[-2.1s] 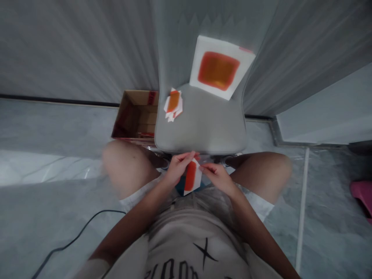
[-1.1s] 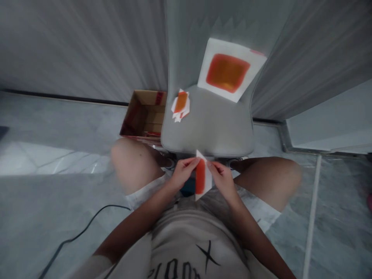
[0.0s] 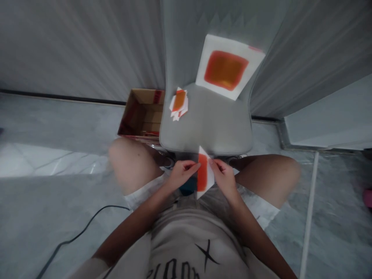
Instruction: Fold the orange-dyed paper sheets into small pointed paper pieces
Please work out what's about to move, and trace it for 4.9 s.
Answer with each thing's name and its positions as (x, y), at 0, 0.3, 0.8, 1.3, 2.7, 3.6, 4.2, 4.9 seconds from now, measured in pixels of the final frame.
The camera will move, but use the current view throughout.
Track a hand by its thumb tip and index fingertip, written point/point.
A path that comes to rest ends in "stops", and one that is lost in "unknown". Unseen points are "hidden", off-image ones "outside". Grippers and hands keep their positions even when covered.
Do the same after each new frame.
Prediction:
folded pointed orange and white paper piece: (204, 173) (202, 168) (203, 163) (203, 158) (204, 149) (199, 148) (195, 152) (195, 163)
left hand: (201, 165)/(200, 171) (202, 165)/(201, 170) (202, 164)/(201, 168) (201, 162)/(202, 165) (202, 159)/(203, 163) (197, 151)/(197, 161) (189, 143)/(190, 149) (185, 143)/(186, 148)
right hand: (209, 160)/(206, 162) (209, 159)/(207, 164) (208, 164)/(209, 174) (207, 163)/(205, 168) (204, 165)/(202, 169) (197, 169)/(196, 171) (194, 171)/(190, 175) (201, 168)/(198, 175)

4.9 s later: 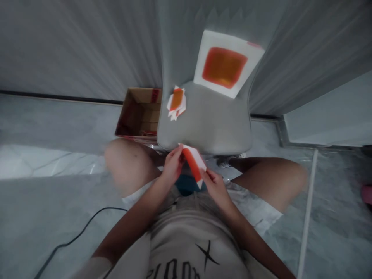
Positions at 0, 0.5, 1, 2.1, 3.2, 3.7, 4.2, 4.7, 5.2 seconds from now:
folded pointed orange and white paper piece: (194, 164) (203, 171) (203, 163) (217, 120) (210, 126) (206, 134) (175, 123) (174, 100) (171, 98)
left hand: (183, 144)/(184, 148) (192, 162)/(193, 158) (193, 156)/(195, 159) (206, 112)/(207, 118) (202, 122)/(200, 124) (195, 127)/(196, 130) (160, 128)/(163, 131) (166, 104)/(165, 108) (160, 105)/(158, 104)
right hand: (199, 168)/(196, 175) (211, 169)/(213, 180) (212, 161)/(218, 172) (225, 115)/(225, 122) (224, 122)/(223, 117) (235, 133)/(237, 128) (231, 148)/(231, 143) (235, 165)/(234, 157) (230, 151)/(227, 144)

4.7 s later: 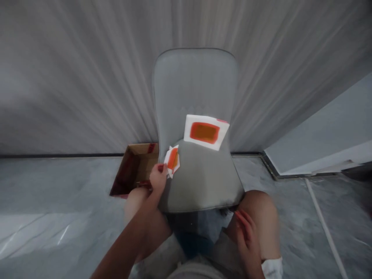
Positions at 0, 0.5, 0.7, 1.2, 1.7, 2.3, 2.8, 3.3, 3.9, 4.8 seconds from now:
white paper sheet with orange-dyed center: (205, 133) (205, 133) (205, 133) (205, 133) (210, 127) (209, 120) (207, 187) (203, 191) (203, 190) (203, 177)
left hand: (165, 164)/(164, 166) (160, 166)/(158, 164) (158, 177)/(158, 175) (175, 205)/(176, 197) (174, 201)/(177, 195) (175, 200)/(176, 194) (179, 200)/(172, 187) (190, 190)/(187, 180) (188, 201)/(194, 198) (199, 189)/(201, 180)
right hand: (237, 224)/(234, 212) (228, 208)/(225, 199) (224, 162)/(219, 156) (214, 124)/(215, 120) (218, 116)/(219, 113) (219, 111)/(218, 112) (225, 192)/(220, 193) (222, 187)/(219, 187) (225, 206)/(216, 201) (221, 176)/(222, 173)

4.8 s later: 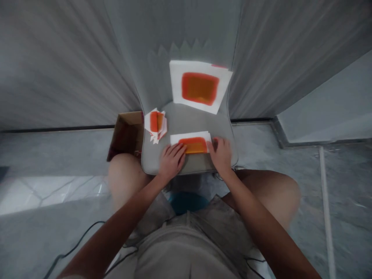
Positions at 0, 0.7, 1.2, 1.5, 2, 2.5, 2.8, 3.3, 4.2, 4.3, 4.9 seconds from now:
left hand: (184, 155)/(187, 146) (183, 156)/(185, 147) (183, 155)/(186, 148) (183, 154)/(185, 147) (183, 155)/(184, 145) (182, 155)/(182, 146) (181, 154)/(180, 141) (182, 154)/(181, 142) (182, 154)/(177, 141) stops
right hand: (209, 141)/(213, 139) (198, 150)/(197, 140) (198, 150)/(197, 144) stops

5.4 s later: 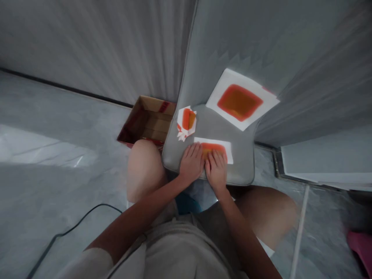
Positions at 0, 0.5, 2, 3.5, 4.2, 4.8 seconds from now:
white paper sheet with orange-dyed center: (213, 151) (213, 151) (214, 151) (211, 160) (210, 166) (212, 164)
left hand: (203, 157)/(202, 145) (203, 157)/(203, 146) (199, 158)/(201, 145) (196, 178)/(203, 167) (193, 176)/(202, 169) (195, 165)/(196, 164)
right hand: (206, 161)/(206, 152) (208, 161)/(207, 152) (219, 167)/(228, 155) (220, 176)/(226, 164) (221, 183)/(220, 170) (228, 179)/(224, 173)

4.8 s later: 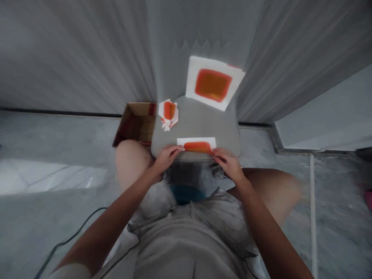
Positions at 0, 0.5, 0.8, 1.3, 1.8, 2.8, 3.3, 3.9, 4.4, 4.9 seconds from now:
left hand: (180, 149)/(184, 150) (181, 143)/(183, 134) (191, 154)/(199, 147) (192, 154)/(199, 146) (192, 154)/(198, 145) (192, 154)/(198, 145) (192, 153)/(198, 144) (191, 151)/(188, 135) (192, 155)/(187, 138) (192, 149)/(186, 137)
right hand: (214, 156)/(211, 152) (211, 141)/(211, 138) (211, 140)/(215, 133) (201, 149)/(202, 141) (200, 149)/(202, 140) (200, 150)/(203, 139) (200, 150)/(203, 139) (203, 153)/(213, 139) (186, 153)/(192, 139) (199, 154)/(211, 139)

